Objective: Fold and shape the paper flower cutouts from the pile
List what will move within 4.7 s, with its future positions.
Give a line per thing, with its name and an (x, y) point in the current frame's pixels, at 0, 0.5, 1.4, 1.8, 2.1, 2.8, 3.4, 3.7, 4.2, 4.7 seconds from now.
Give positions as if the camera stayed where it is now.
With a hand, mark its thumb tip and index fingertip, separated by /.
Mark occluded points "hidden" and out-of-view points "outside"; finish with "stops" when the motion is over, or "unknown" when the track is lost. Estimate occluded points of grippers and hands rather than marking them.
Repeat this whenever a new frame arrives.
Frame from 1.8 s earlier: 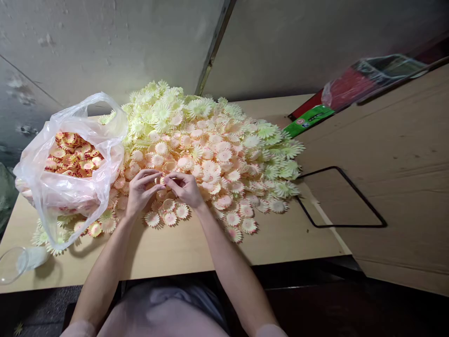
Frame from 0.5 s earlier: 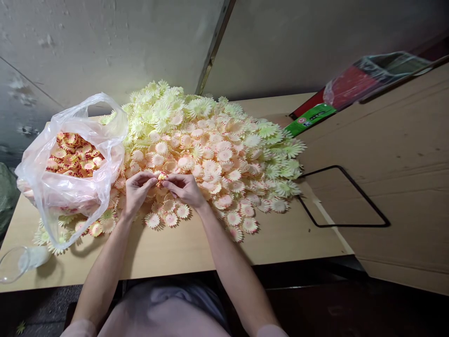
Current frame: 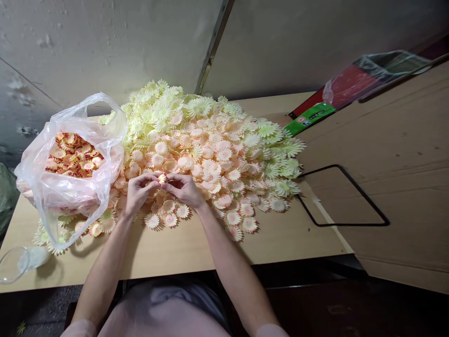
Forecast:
pink paper flower cutout stack: (162, 179) (161, 178) (162, 180) (156, 178) (156, 177) (160, 179) (152, 177) (152, 177) (152, 179) (152, 184)
left hand: (160, 183)/(159, 183) (159, 182)/(158, 184) (160, 182)/(160, 180) (153, 176)/(150, 178) (148, 173)/(149, 177) (158, 180)/(158, 182) (150, 175)/(150, 177) (151, 175)/(151, 179) (156, 178)/(156, 181) (151, 183)/(154, 183)
right hand: (162, 188)/(161, 186) (162, 189)/(162, 185) (164, 184)/(162, 183) (167, 182)/(167, 181) (186, 166)/(181, 172) (161, 184)/(161, 183) (170, 175)/(171, 177) (171, 173)/(172, 175) (172, 173)/(172, 173) (181, 167)/(180, 170)

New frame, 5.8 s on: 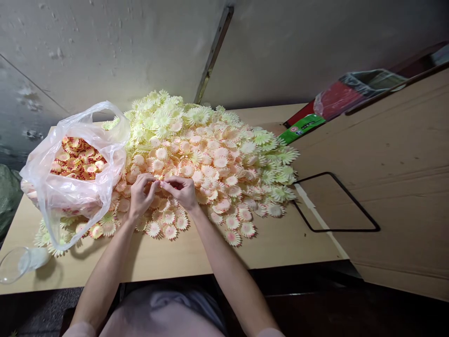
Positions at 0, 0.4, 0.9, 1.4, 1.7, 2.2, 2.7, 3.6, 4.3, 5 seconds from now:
right hand: (162, 185)/(162, 186) (162, 185)/(161, 185) (166, 182)/(164, 183) (163, 185)/(160, 185) (163, 186)/(162, 187) (168, 183)/(168, 186) (163, 182)/(163, 185) (162, 183)/(161, 186) (163, 184)/(162, 188) (168, 178)/(167, 183)

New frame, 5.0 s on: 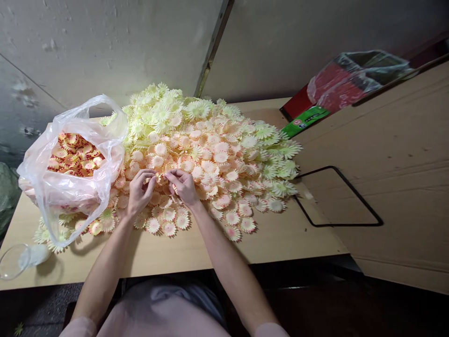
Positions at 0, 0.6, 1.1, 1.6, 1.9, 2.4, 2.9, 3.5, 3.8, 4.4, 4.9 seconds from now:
pink paper flower cutout stack: (161, 177) (166, 175) (162, 177) (158, 179) (155, 178) (157, 178) (162, 175) (163, 173) (162, 172) (167, 176) (149, 175)
left hand: (156, 179)/(157, 181) (156, 179)/(157, 179) (151, 177)/(153, 175) (153, 179)/(154, 177) (148, 174)/(149, 175) (148, 173)/(149, 175) (152, 184)/(156, 179) (151, 182)/(154, 178) (153, 178)/(148, 170) (158, 184)/(166, 175) (146, 181)/(145, 170)
right hand: (166, 174)/(166, 179) (168, 171)/(171, 176) (162, 179)/(166, 183) (161, 180)/(163, 185) (161, 180)/(165, 185) (165, 176)/(170, 186) (167, 173)/(172, 184) (170, 171)/(172, 182) (168, 172)/(166, 177) (168, 171)/(172, 180) (169, 170)/(172, 170)

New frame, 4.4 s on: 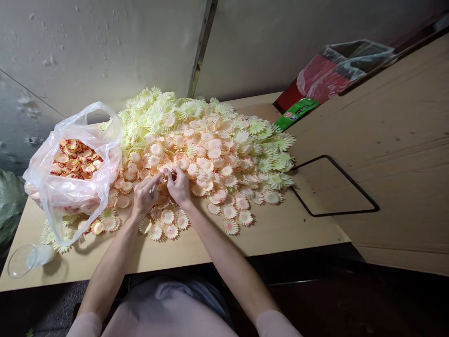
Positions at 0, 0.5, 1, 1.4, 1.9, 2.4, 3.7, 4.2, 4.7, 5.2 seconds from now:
pink paper flower cutout stack: (163, 175) (146, 175) (152, 178) (148, 177) (157, 177) (157, 178) (156, 181) (156, 181) (162, 184) (156, 179)
left hand: (156, 183)/(163, 174) (144, 181)/(142, 170) (156, 184)/(156, 175) (149, 178)/(146, 173) (155, 182)/(154, 178) (155, 182)/(155, 176) (147, 177)/(146, 180) (156, 183)/(152, 183) (137, 173)/(140, 178) (154, 179)/(150, 177)
right hand: (164, 170)/(169, 179) (165, 169)/(169, 169) (164, 171)/(169, 178) (161, 174)/(171, 166) (154, 186)/(155, 183) (159, 182)/(156, 181) (163, 182)/(164, 185) (154, 184)/(159, 186) (163, 181)/(170, 188) (156, 182)/(159, 183)

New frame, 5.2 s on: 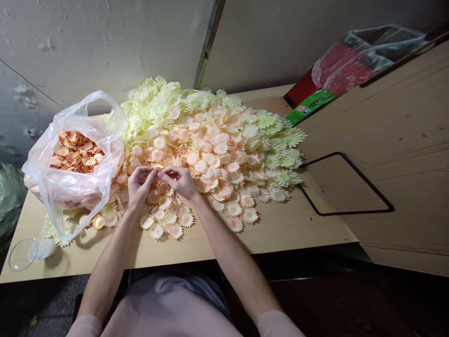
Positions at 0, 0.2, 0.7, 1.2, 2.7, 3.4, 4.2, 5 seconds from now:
pink paper flower cutout stack: (158, 173) (157, 169) (159, 166) (160, 174) (160, 174) (160, 176) (161, 174) (147, 188)
left hand: (156, 174)/(152, 171) (154, 171)/(148, 163) (157, 174)/(152, 165) (160, 180)/(157, 173) (160, 181)/(158, 178) (156, 176)/(158, 175) (158, 176)/(157, 179) (139, 171)/(144, 177)
right hand: (159, 177)/(161, 178) (161, 173)/(164, 173) (163, 173)/(160, 173) (163, 176)/(161, 180) (162, 180)/(160, 179) (161, 177)/(162, 177) (160, 180)/(164, 182) (169, 177)/(169, 167)

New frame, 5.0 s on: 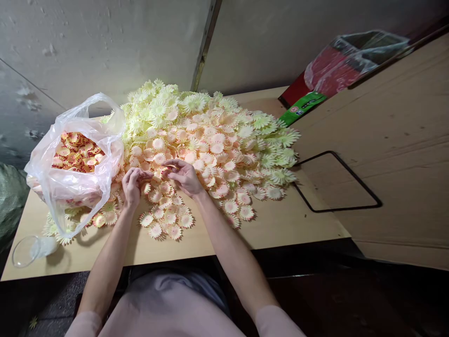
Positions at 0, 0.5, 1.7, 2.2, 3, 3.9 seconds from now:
pink paper flower cutout stack: (147, 186) (162, 179) (157, 175) stops
left hand: (139, 170)/(143, 176) (163, 186)/(161, 174) (158, 178)/(157, 170) (162, 184)/(159, 171) (161, 184)/(161, 174) (157, 181)/(152, 169)
right hand: (167, 176)/(168, 166) (164, 178)/(164, 174) (161, 181)/(160, 175) (163, 177)/(162, 176) stops

